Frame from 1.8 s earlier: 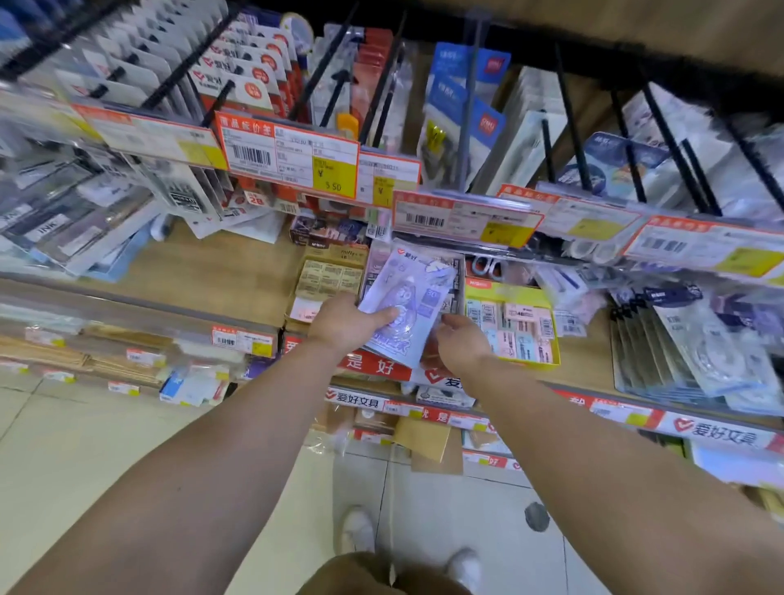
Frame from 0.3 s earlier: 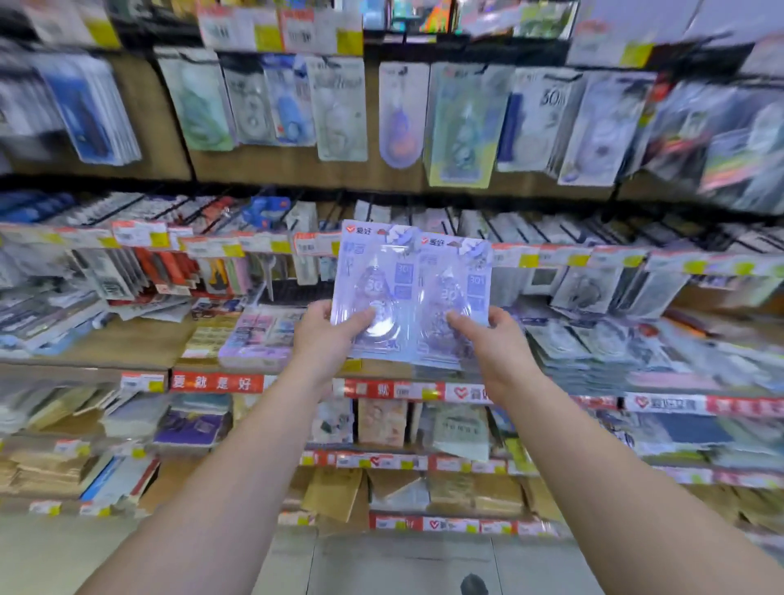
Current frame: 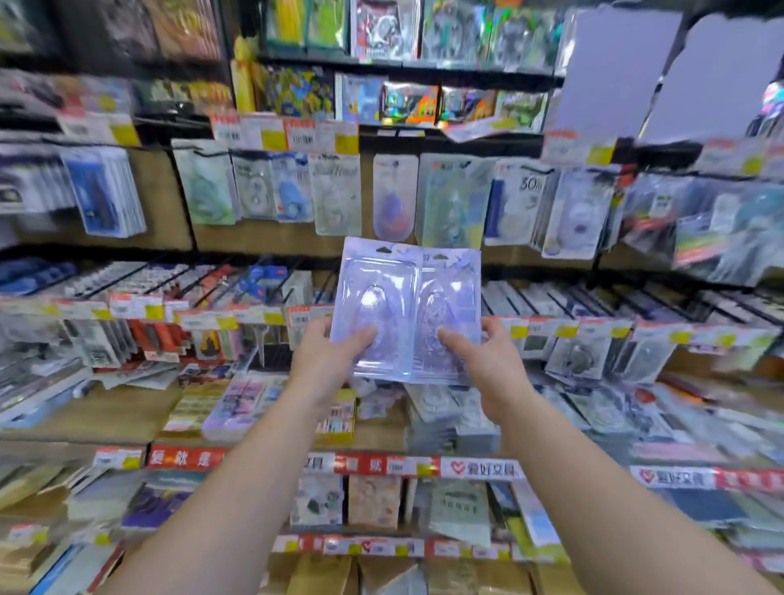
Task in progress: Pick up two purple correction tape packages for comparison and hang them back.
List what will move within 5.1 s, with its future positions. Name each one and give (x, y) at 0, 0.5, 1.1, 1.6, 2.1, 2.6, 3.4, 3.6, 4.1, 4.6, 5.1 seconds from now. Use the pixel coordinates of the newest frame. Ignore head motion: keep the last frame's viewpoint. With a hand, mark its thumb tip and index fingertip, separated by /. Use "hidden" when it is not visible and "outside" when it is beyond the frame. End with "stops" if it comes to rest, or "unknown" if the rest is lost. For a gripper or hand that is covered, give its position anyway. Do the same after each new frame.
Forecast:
purple correction tape package: (376, 309) (382, 248) (375, 230) (393, 238) (384, 240) (408, 238) (434, 228) (453, 218) (460, 217) (457, 212) (452, 226)
purple correction tape package: (447, 317) (446, 244) (458, 222) (469, 218) (462, 211) (467, 210) (483, 198) hidden hidden hidden hidden
left hand: (373, 326)/(357, 324) (378, 261)/(368, 261) (375, 247)/(371, 247) (396, 251)/(386, 249) (386, 255)/(375, 252) (411, 253)/(397, 250) (437, 245)/(420, 242) (453, 239)/(435, 235) (462, 235)/(445, 234) (456, 243)/(427, 246) (470, 300)/(445, 285)
right hand: (439, 329)/(454, 321) (443, 257)/(459, 251) (463, 231)/(476, 228) (469, 225)/(479, 222) (464, 228)/(471, 230) (472, 235)/(470, 247) (477, 238)/(474, 246) (468, 247)/(471, 268) (477, 244)/(477, 259) (471, 246)/(476, 260) (509, 292)/(519, 280)

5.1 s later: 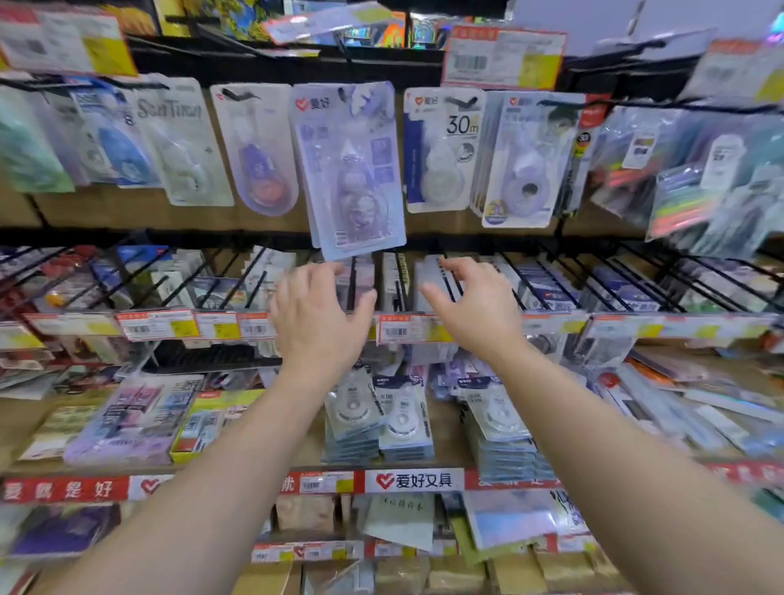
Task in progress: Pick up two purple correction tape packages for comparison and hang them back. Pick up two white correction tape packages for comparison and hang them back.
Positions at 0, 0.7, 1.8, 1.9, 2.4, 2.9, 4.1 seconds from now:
white correction tape package with navy header: (352, 402) (352, 402) (349, 398) (349, 400) (335, 418) (311, 440) outside
white correction tape package with navy header: (402, 412) (402, 412) (400, 403) (401, 406) (412, 415) (401, 425) outside
left hand: (369, 295)/(337, 273) (380, 390)/(364, 373) (365, 398)/(340, 405) (367, 395)/(341, 407) (344, 424)/(324, 421) (315, 455)/(299, 441) outside
right hand: (424, 281)/(443, 262) (431, 394)/(437, 387) (395, 404)/(422, 414) (395, 414)/(424, 413) (409, 429)/(427, 421) (394, 433)/(420, 428) outside

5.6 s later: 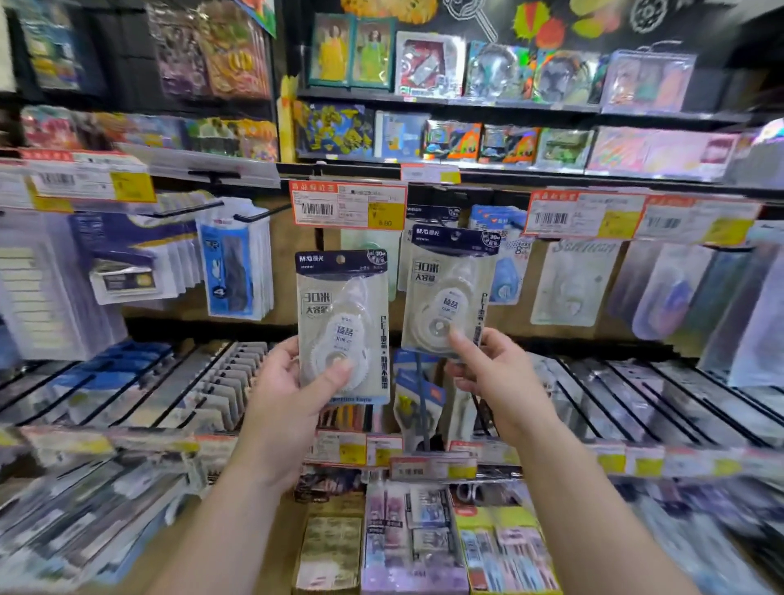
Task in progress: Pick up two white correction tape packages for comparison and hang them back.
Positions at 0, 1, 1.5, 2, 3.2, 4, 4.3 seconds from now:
white correction tape package with navy header: (343, 328) (362, 301) (358, 304) (373, 313) (457, 295) (437, 263) (434, 257)
white correction tape package with navy header: (448, 292) (433, 253) (433, 250) (431, 251) (431, 251) hidden hidden
left hand: (353, 366)/(328, 334) (367, 338)/(335, 316) (364, 341)/(334, 317) (381, 349)/(350, 322) (441, 335)/(420, 324) (424, 296)/(399, 299) (421, 291)/(396, 294)
right hand: (452, 328)/(449, 331) (438, 282)/(444, 282) (439, 278)/(453, 277) (429, 310)/(449, 303) (465, 348)/(471, 366) (446, 300)/(456, 313) (443, 294)/(451, 306)

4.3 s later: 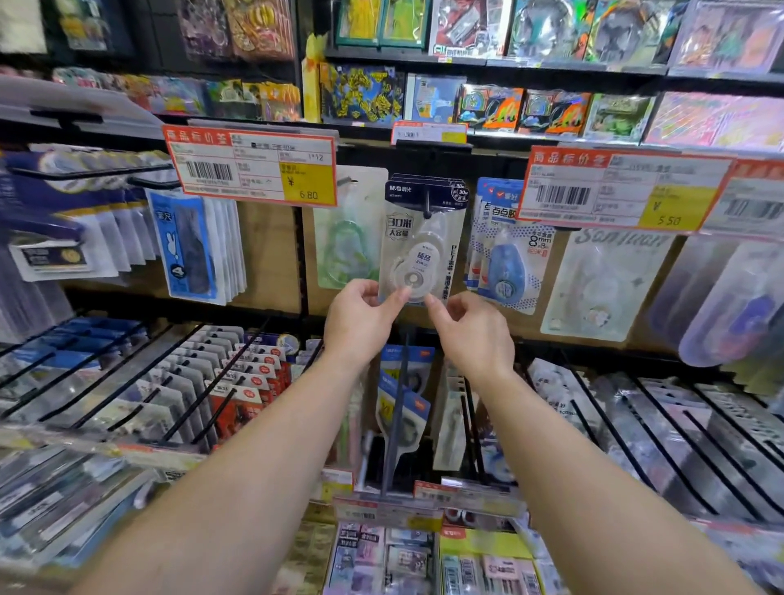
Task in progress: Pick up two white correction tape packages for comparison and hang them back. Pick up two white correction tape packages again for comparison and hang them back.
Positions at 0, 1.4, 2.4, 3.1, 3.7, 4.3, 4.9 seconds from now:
white correction tape package with navy header: hidden outside outside outside outside outside (311, 537)
left hand: (407, 283)/(380, 284) (536, 541)/(475, 468) outside outside outside outside outside
right hand: (432, 289)/(445, 303) (557, 553)/(565, 480) outside outside outside outside outside/(342, 552)

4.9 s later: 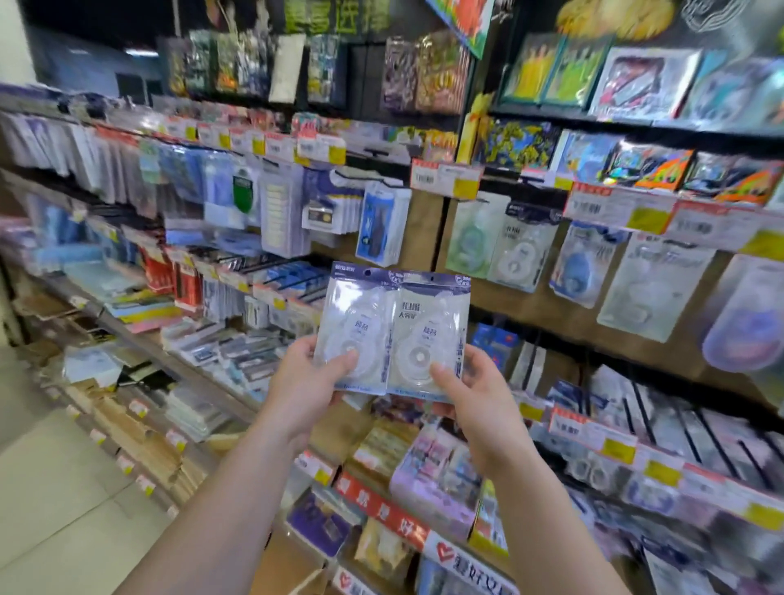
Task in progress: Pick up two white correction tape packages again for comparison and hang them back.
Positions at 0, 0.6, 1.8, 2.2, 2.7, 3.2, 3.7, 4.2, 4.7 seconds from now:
white correction tape package with navy header: (356, 328) (447, 260) (422, 248) (420, 249) (423, 251) (422, 247) (424, 250) (447, 257) (485, 251)
white correction tape package with navy header: (428, 336) (513, 270) (503, 262) (509, 256) (516, 251) (519, 250) (520, 246) (515, 203) (515, 203)
left hand: (355, 348)/(347, 339) (440, 288)/(428, 276) (413, 276)/(414, 264) (412, 278)/(412, 267) (419, 276)/(414, 271) (419, 271)/(413, 269) (424, 277)/(416, 273) (439, 291)/(440, 279) (476, 288)/(476, 274)
right hand: (434, 361)/(439, 344) (506, 306)/(515, 286) (504, 301)/(515, 289) (507, 298)/(502, 310) (520, 284)/(514, 295) (522, 278)/(518, 289) (522, 278)/(518, 290) (466, 297)/(466, 292) (497, 294)/(493, 295)

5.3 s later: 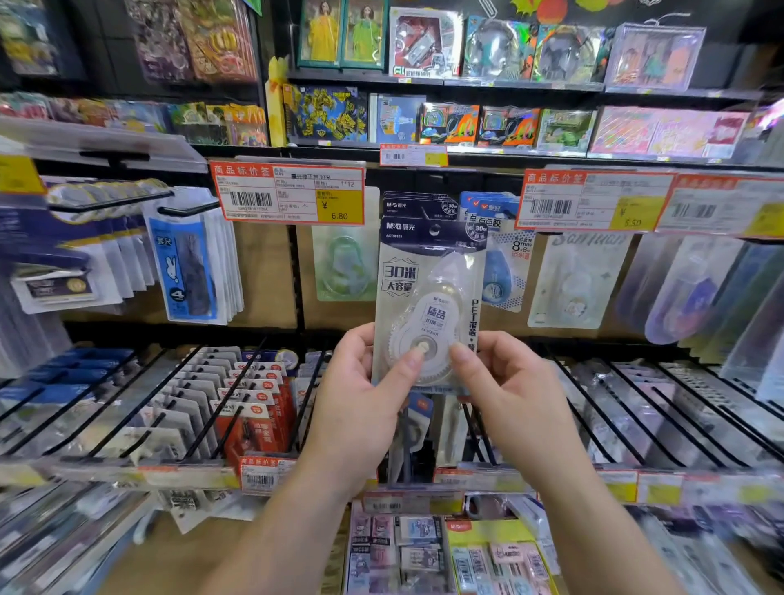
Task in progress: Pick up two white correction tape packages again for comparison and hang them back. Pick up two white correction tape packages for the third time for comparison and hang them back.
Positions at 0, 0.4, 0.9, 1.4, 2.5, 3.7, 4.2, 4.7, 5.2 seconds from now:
white correction tape package with navy header: (429, 304) (424, 290) (419, 266) (417, 256) (415, 270) stops
white correction tape package with navy header: hidden hidden hidden hidden hidden (682, 559) (672, 554) (680, 560) outside
white correction tape package with navy header: hidden hidden hidden hidden hidden (744, 574) (712, 569) (763, 567) outside
left hand: (422, 352)/(406, 325) (409, 347)/(387, 347) (408, 312)/(387, 320) (409, 300)/(384, 307) (448, 453)/(391, 408) (702, 580)/(635, 556) (696, 569)/(628, 567) (695, 572)/(651, 569) outside
right hand: (452, 344)/(447, 350) (436, 351)/(456, 362) (432, 313)/(451, 330) (430, 299)/(446, 310) (461, 449)/(473, 401) outside/(783, 587) (733, 585)/(747, 585) (777, 578)/(776, 564) outside

